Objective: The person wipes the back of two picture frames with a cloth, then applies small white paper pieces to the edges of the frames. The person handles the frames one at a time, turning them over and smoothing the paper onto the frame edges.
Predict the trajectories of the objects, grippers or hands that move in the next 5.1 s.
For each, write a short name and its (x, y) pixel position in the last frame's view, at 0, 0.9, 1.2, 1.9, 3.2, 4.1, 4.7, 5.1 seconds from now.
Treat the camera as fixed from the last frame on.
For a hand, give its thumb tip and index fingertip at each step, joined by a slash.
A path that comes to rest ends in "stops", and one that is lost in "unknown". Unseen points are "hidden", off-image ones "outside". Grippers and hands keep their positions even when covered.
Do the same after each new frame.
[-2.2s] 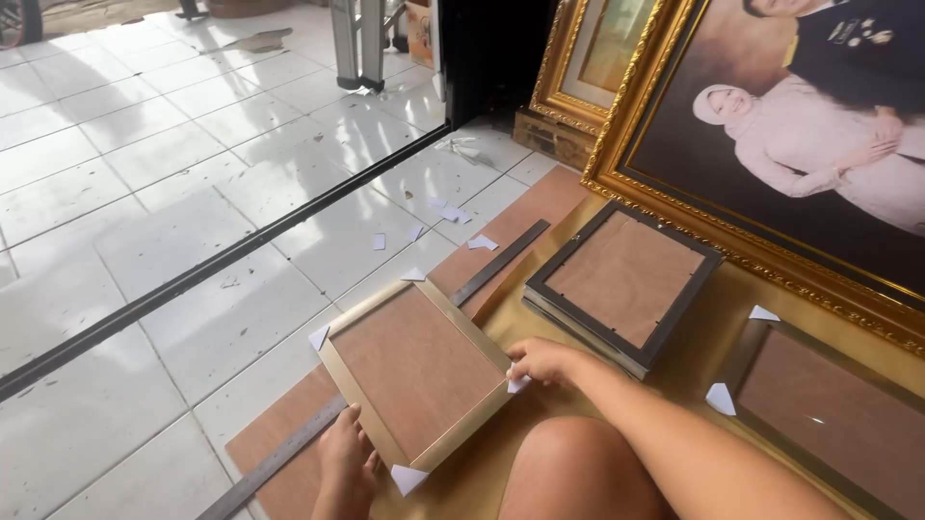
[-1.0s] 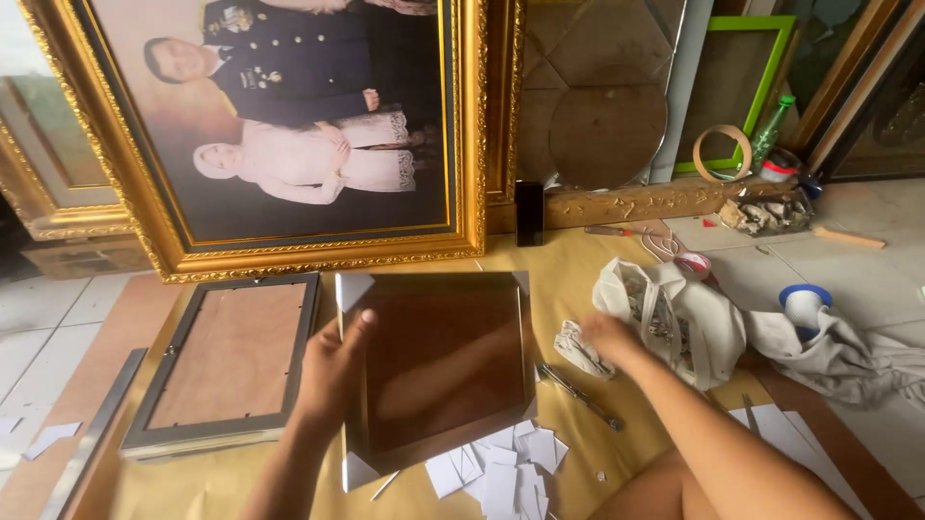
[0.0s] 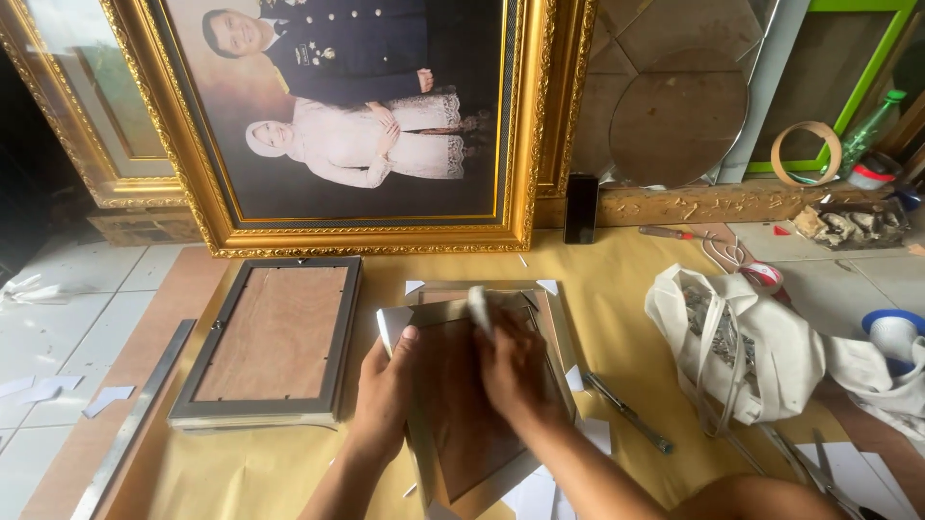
gold picture frame with white paper corners: (470, 409) (472, 411) (481, 409) (485, 410) (504, 400) (527, 323) (497, 334) (476, 379)
small white wiping cloth: (483, 309) (486, 300) (454, 302) (522, 290) (668, 307) (552, 196) (587, 229) (583, 318)
left hand: (410, 329)/(429, 328) (414, 334)/(431, 330) (416, 337)/(431, 328) (423, 339)/(436, 324) (427, 359)/(415, 374) (439, 410)/(444, 368) (413, 352)/(392, 361) (406, 324)/(383, 361)
right hand: (481, 327)/(480, 299) (488, 313)/(495, 314) (456, 323)/(448, 306) (521, 303)/(522, 287) (711, 309)/(704, 302) (556, 206)/(539, 191) (593, 219)/(578, 223) (568, 313)/(609, 272)

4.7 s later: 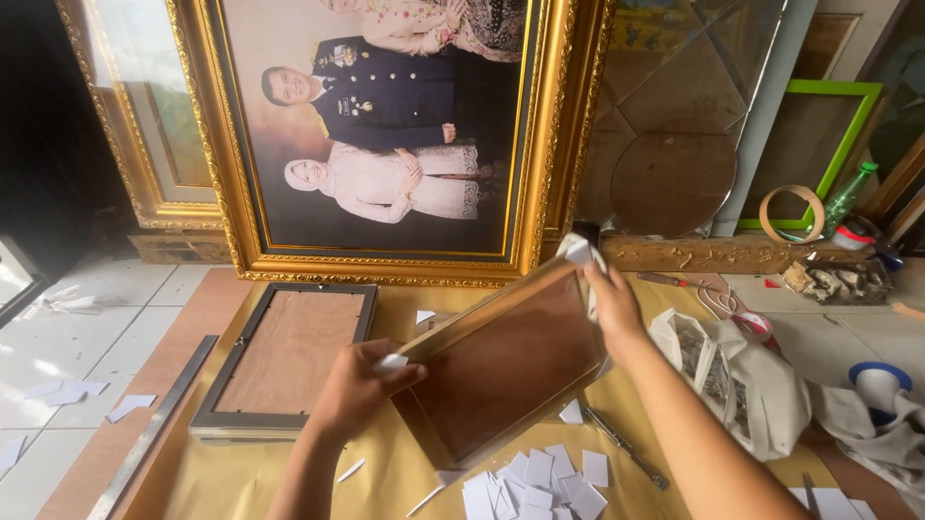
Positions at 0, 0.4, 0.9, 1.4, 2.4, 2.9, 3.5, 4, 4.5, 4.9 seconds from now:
gold picture frame with white paper corners: (502, 361) (480, 401) (476, 408) (483, 409) (479, 415) (497, 371) (455, 372) (443, 373) (468, 341) (448, 382)
small white wiping cloth: (584, 270) (579, 348) (593, 389) stops
left hand: (426, 372)/(406, 379) (420, 347)/(397, 380) (427, 354)/(422, 377) (432, 356)/(426, 371) (393, 341)/(385, 387) (380, 335)/(382, 387) (387, 323)/(402, 322) (367, 328)/(385, 333) (344, 310)/(339, 296) (376, 332)/(380, 369)
right hand: (589, 263)/(577, 266) (566, 348)/(603, 312) (521, 365)/(491, 320) (481, 381)/(464, 334) (525, 357)/(499, 314) (565, 271)/(560, 287) (411, 329)/(421, 270) (522, 319)/(577, 310) (513, 287)/(515, 274) (505, 279)/(509, 255)

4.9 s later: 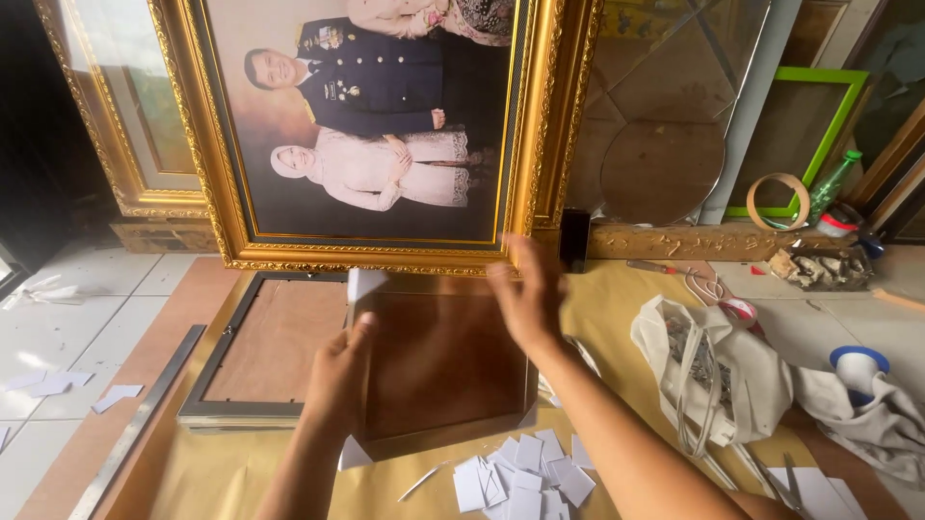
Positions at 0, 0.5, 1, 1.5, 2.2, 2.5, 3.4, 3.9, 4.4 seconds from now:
gold picture frame with white paper corners: (442, 365) (418, 322) (446, 335) (384, 310) (397, 322) (394, 317) (400, 369) (403, 365) (394, 343)
gold picture frame with white paper corners: (496, 349) (496, 349) (496, 349) (496, 349) (496, 349) (483, 324) (506, 266) (425, 306) (355, 343)
small white wiping cloth: (572, 370) (565, 309) (412, 275) (591, 335) (633, 370) stops
left hand: (370, 316)/(374, 353) (329, 319)/(353, 335) (351, 325)/(378, 335) (298, 308)/(312, 333) (313, 323)/(324, 348) (311, 322)/(326, 338) (329, 308)/(326, 329) (338, 309)/(342, 332) (304, 299)/(378, 292)
right hand: (499, 263)/(502, 240) (582, 318)/(578, 306) (401, 325)/(415, 271) (605, 349)/(598, 329) (556, 353)/(565, 357) (540, 351)/(557, 344) (544, 212)/(545, 196) (468, 247)/(461, 238) (383, 298)/(393, 298)

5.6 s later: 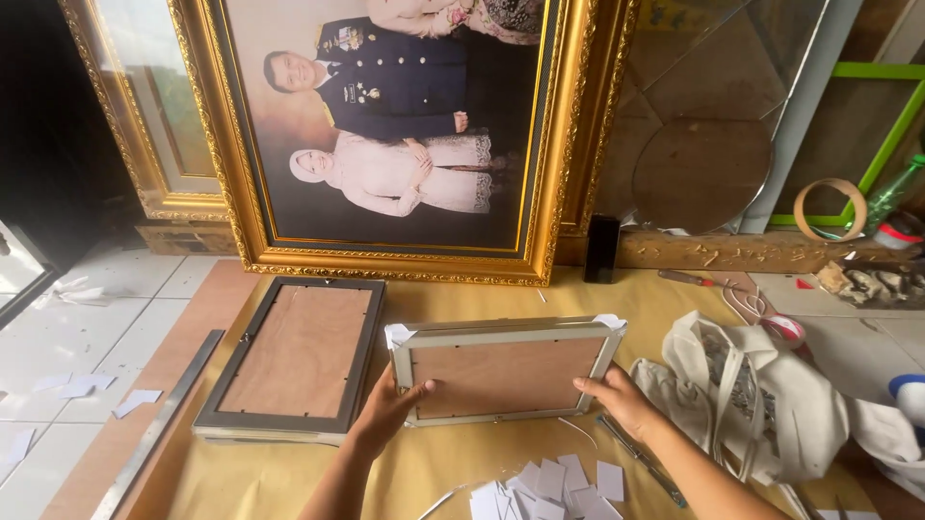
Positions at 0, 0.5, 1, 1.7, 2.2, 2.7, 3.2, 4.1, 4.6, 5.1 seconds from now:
gold picture frame with white paper corners: (504, 376) (484, 339) outside outside outside outside stops
gold picture frame with white paper corners: (506, 329) (483, 325) outside outside outside hidden hidden hidden hidden hidden
left hand: (434, 381)/(427, 355) (417, 355)/(403, 350) outside outside outside outside (377, 506)/(345, 417) outside/(386, 509) outside/(380, 516) outside/(374, 483)
right hand: (573, 381)/(590, 389) (569, 335)/(573, 328) (95, 366)/(134, 345) outside outside outside (608, 444)/(610, 419) (671, 496)/(670, 481) (668, 496)/(668, 470) (572, 306)/(572, 234)

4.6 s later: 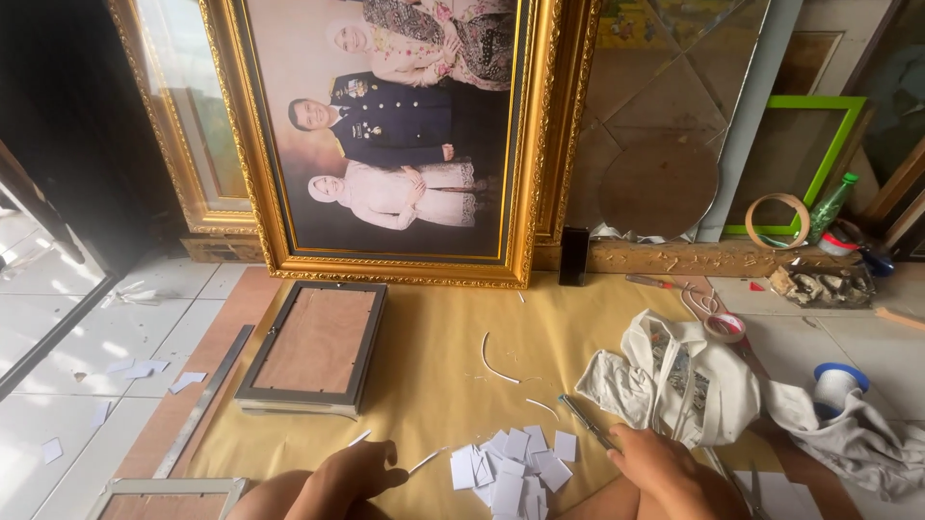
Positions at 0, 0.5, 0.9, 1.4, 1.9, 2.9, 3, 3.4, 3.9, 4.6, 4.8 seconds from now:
black picture frame: (315, 342) (315, 342) (315, 342) (315, 342) (312, 341) (320, 280) (352, 275) (465, 321) (486, 353) stops
translucent protective film strip: hidden hidden hidden hidden hidden hidden hidden (410, 313) (436, 346) stops
translucent protective film strip: hidden hidden hidden hidden hidden hidden hidden (518, 317) (532, 349) stops
left hand: (403, 475)/(390, 464) (400, 470)/(385, 440) (401, 459)/(400, 433) (350, 372)/(355, 361) (344, 370)/(351, 367) (274, 267)/(284, 271) (295, 267)/(306, 276) (401, 341)/(404, 354) (431, 381)/(426, 389) (424, 405)/(421, 401) (435, 404)/(436, 408)
right hand: (612, 450)/(616, 433) (519, 299)/(525, 249) (497, 313)/(492, 284) (441, 373)/(438, 362) (434, 376)/(432, 371) (449, 399)/(446, 399) (459, 383)/(456, 392) (533, 361)/(527, 363) (545, 385)/(546, 383) (540, 388)/(550, 373) (542, 395)/(551, 383)

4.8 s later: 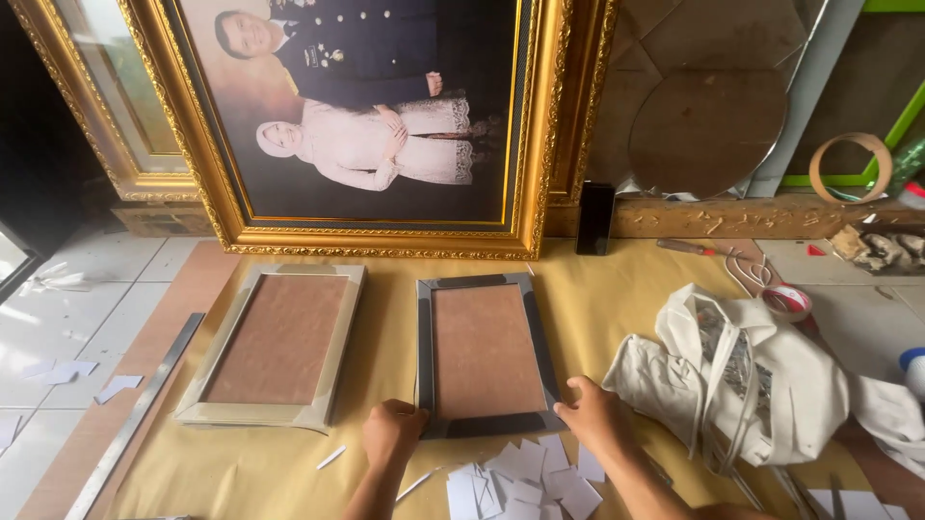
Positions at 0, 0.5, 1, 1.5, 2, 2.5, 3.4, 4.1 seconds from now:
translucent protective film strip: (425, 350) (426, 342) (435, 354) (439, 355) (453, 337) (449, 343) (447, 345) (471, 344)
translucent protective film strip: (541, 347) (542, 340) (541, 356) (528, 358) (503, 325) (485, 339) (474, 361) (486, 342)
left hand: (421, 419)/(422, 424) (433, 394)/(434, 396) (462, 387)/(465, 394) (473, 390)/(478, 385) (488, 393)/(485, 401) (460, 395)/(474, 400) (458, 392)/(465, 403) (490, 351)/(512, 359)
right hand: (558, 405)/(569, 387) (553, 390)/(558, 384) (531, 388)/(538, 374) (517, 390)/(521, 361) (499, 401)/(493, 365) (516, 419)/(512, 391) (537, 425)/(536, 423) (499, 396)/(490, 382)

